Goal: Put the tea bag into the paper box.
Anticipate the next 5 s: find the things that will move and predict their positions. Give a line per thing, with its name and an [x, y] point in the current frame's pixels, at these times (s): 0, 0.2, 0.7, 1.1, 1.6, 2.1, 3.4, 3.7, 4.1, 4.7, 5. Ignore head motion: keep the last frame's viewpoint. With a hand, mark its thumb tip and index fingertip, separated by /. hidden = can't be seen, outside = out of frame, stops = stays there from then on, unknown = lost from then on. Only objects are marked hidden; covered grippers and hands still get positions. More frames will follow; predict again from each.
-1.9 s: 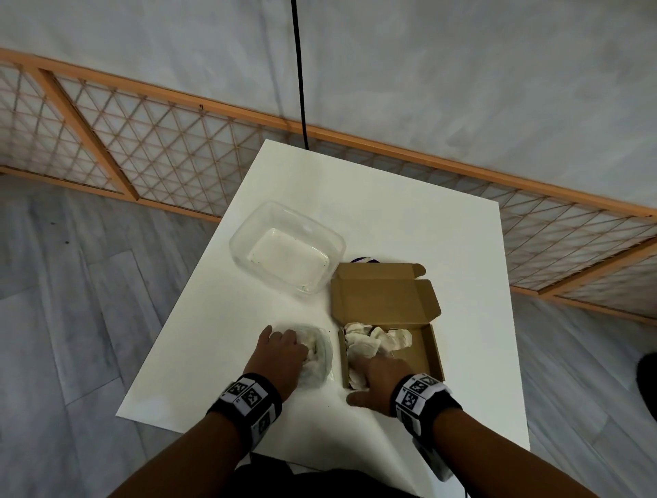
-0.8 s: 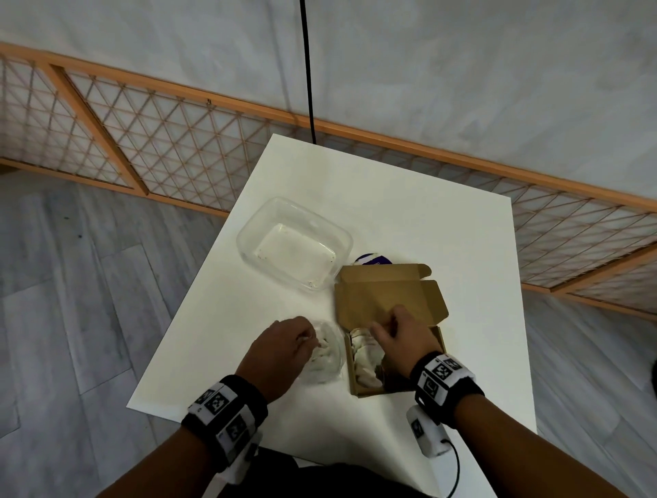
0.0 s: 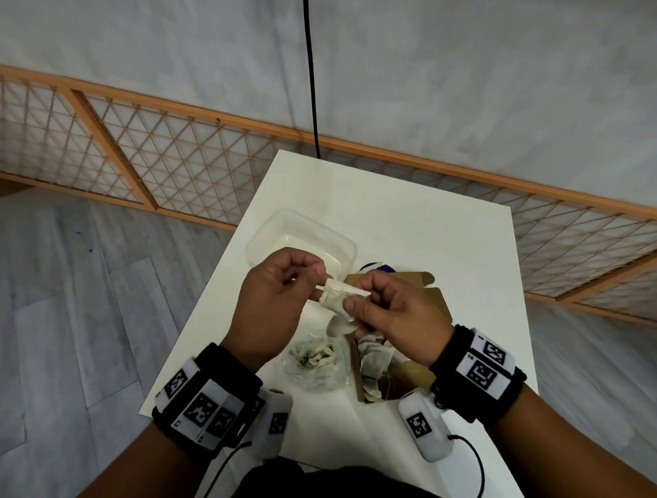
white tea bag: [339, 297] [351, 298] [372, 269] [371, 257] [369, 256] [354, 275] [388, 376] [374, 363] [373, 368] [368, 373] [367, 367]
left hand: [316, 268]/[318, 269] [303, 254]/[308, 254] [281, 241]/[277, 237] [349, 287]/[340, 280] [339, 277]/[341, 278] [341, 271]/[341, 271] [334, 346]/[333, 350] [327, 357]/[323, 362] [326, 356]/[325, 361] [322, 360]/[319, 366] [319, 363]/[317, 365]
right hand: [345, 302]/[350, 300] [358, 303]/[360, 301] [375, 274]/[372, 280] [375, 261]/[370, 265] [375, 265]/[378, 269] [371, 275]/[371, 276] [391, 378]/[396, 376] [381, 360]/[381, 356] [370, 407]/[371, 376] [371, 366]/[375, 368] [367, 356]/[376, 348]

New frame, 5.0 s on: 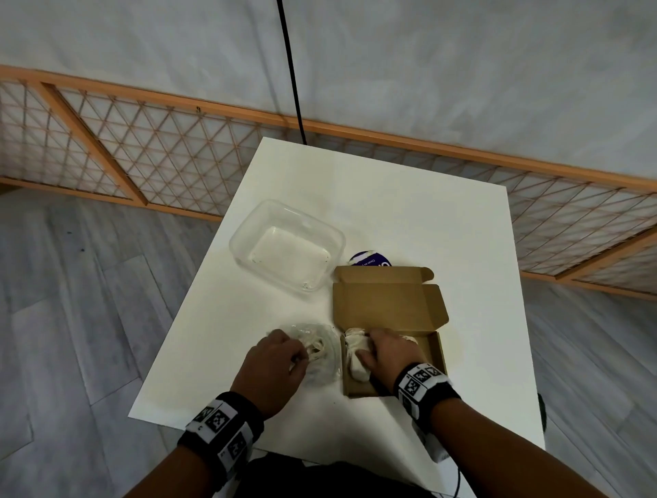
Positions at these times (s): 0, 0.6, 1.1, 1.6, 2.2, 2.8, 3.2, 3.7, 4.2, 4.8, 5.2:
white tea bag: hidden hidden hidden hidden hidden hidden hidden [322, 283] [330, 288] [323, 300] [316, 290]
white tea bag: hidden hidden hidden hidden hidden hidden hidden [378, 313] [360, 303] [365, 277] [351, 272]
left hand: [306, 359]/[305, 361] [292, 364]/[294, 350] [294, 367]/[294, 354] [294, 366]/[297, 354] [294, 364]/[306, 335] [302, 355]/[300, 322] [314, 319]/[313, 321] [300, 281]/[303, 278] [326, 272]/[330, 280] [313, 275]/[311, 273] [337, 277]/[339, 277]
right hand: [357, 349]/[367, 340] [359, 384]/[363, 353] [361, 377]/[357, 374] [351, 356]/[364, 339] [311, 360]/[307, 347] [327, 322]/[329, 326] [327, 314]/[329, 319] [376, 284]/[366, 300] [339, 275]/[338, 287] [369, 269]/[355, 239] [364, 270]/[358, 245]

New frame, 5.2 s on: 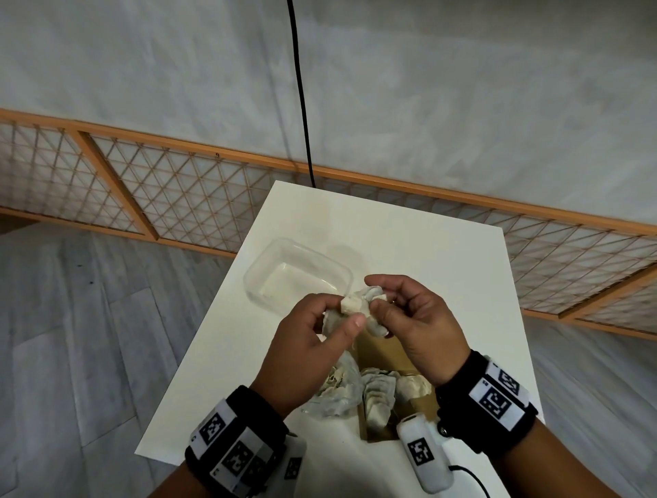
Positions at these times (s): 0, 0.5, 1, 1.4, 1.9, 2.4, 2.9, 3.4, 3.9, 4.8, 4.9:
white tea bag: [333, 322] [354, 327] [358, 311] [341, 317] [337, 321] [350, 337] [353, 334] [360, 310] [359, 306] [366, 323] [372, 334]
white tea bag: [364, 307] [373, 314] [381, 321] [387, 326] [364, 308] [365, 300] [366, 299] hidden hidden hidden hidden
left hand: [352, 311]/[354, 311] [354, 330]/[339, 339] [359, 309]/[360, 296] [330, 297]/[332, 283] [365, 319]/[356, 303] [357, 309]/[355, 312] [356, 303]/[359, 307] [350, 302]/[345, 268] [345, 294]/[348, 287] [358, 313]/[364, 311] [364, 322]/[367, 319]
right hand: [375, 305]/[369, 282] [365, 314]/[355, 301] [366, 308]/[367, 314] [388, 311]/[367, 289] [383, 302]/[375, 265] [381, 315]/[373, 277] [375, 306]/[367, 305] [369, 307]/[368, 283] [367, 305]/[364, 310] [366, 318]/[368, 323] [369, 338]/[382, 349]

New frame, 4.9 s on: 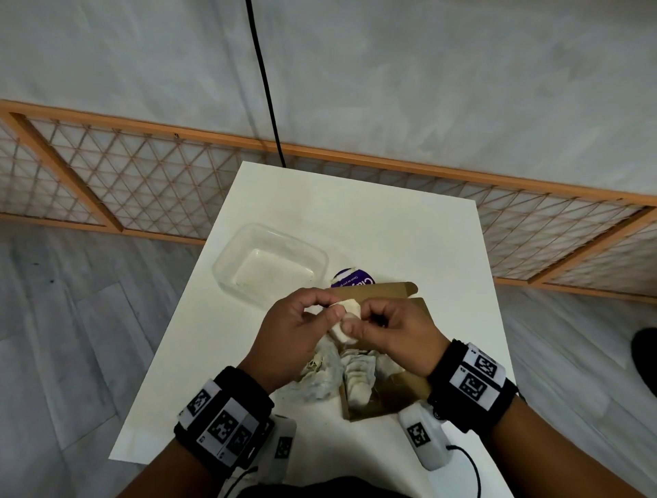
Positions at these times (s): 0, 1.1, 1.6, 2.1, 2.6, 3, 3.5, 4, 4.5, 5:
white tea bag: [346, 319] [359, 396] [359, 381] hidden hidden hidden hidden hidden hidden hidden
white tea bag: hidden hidden hidden hidden hidden [334, 329] [354, 316] [355, 339] [323, 313] [295, 322]
clear plastic bag of tea bags: [315, 373] [315, 373] [311, 370] [319, 378] [331, 390] [326, 383] stops
left hand: [337, 307]/[340, 304] [299, 372]/[301, 369] [272, 388]/[292, 350] [292, 380]/[314, 347] [318, 384]/[323, 344] [309, 376]/[317, 345] [350, 313]/[360, 266] [355, 328]/[353, 330] [317, 300]/[317, 304] [288, 307]/[291, 308]
right hand: [343, 323]/[357, 334] [355, 408]/[363, 396] [349, 393]/[370, 365] [320, 378]/[310, 368] [338, 365]/[339, 369] [351, 331]/[353, 336] [372, 310]/[369, 315] [380, 311]/[380, 309] [335, 328]/[333, 330] [339, 344]/[341, 344]

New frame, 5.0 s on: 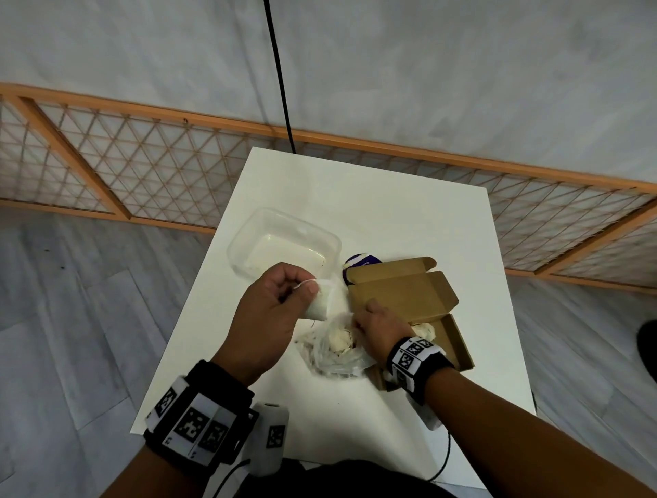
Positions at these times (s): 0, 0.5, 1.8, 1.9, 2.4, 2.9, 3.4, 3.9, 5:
white tea bag: [316, 300] [322, 314] [399, 334] [405, 329] [419, 317] [411, 294] [373, 258] [386, 286] [381, 271]
white tea bag: hidden hidden [449, 230] [461, 231] [466, 248] [440, 302] [425, 333] [430, 283] hidden
left hand: [309, 285]/[312, 286] [316, 298]/[319, 300] [396, 321]/[399, 325] [401, 313]/[401, 318] [415, 301]/[415, 269] [402, 291]/[400, 294] [367, 251]/[374, 251] [377, 259]/[370, 254] [373, 265]/[374, 272]
right hand: [353, 326]/[355, 327] [359, 312]/[373, 318] [495, 156]/[488, 177] [496, 157]/[489, 177] [462, 169]/[465, 193] [397, 241]/[400, 254] [407, 290]/[416, 303] [416, 223]/[407, 239] [428, 227]/[419, 229]

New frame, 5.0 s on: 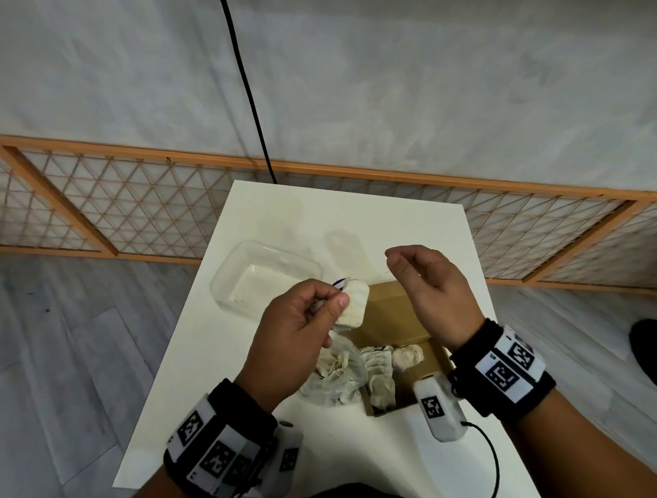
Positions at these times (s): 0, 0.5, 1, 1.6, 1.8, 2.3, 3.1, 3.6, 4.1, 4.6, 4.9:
white tea bag: [351, 303] [329, 289] [347, 292] [370, 312] [392, 311] [419, 360] [402, 373] [406, 372] hidden hidden hidden
white tea bag: hidden [376, 280] [351, 297] [373, 313] [394, 313] [420, 361] [404, 373] [408, 373] hidden hidden hidden
brown paper box: [394, 343] [394, 343] [394, 343] [394, 343] [394, 343] [394, 343] [400, 351] [405, 352] [405, 346] stops
clear plastic bag of tea bags: [335, 372] [335, 372] [335, 372] [335, 372] [335, 372] [335, 372] [335, 372] [335, 372] [335, 372] [316, 366] [320, 361]
left hand: [343, 298]/[345, 305] [321, 283]/[326, 267] [336, 279]/[340, 272] [369, 305]/[369, 302] [388, 318]/[385, 305] [326, 362]/[327, 366] [313, 374]/[316, 364] [312, 373]/[313, 365] [308, 373]/[311, 357] [298, 374]/[302, 344] [307, 358]/[307, 322]
right hand: [394, 257]/[387, 259] [384, 270]/[385, 279] [354, 283]/[354, 250] [372, 321]/[379, 322] [391, 326]/[386, 316] [424, 363]/[422, 355] [398, 385]/[398, 382] [408, 379]/[425, 369] [365, 347]/[362, 340] [328, 350]/[330, 351] [341, 334]/[342, 335]

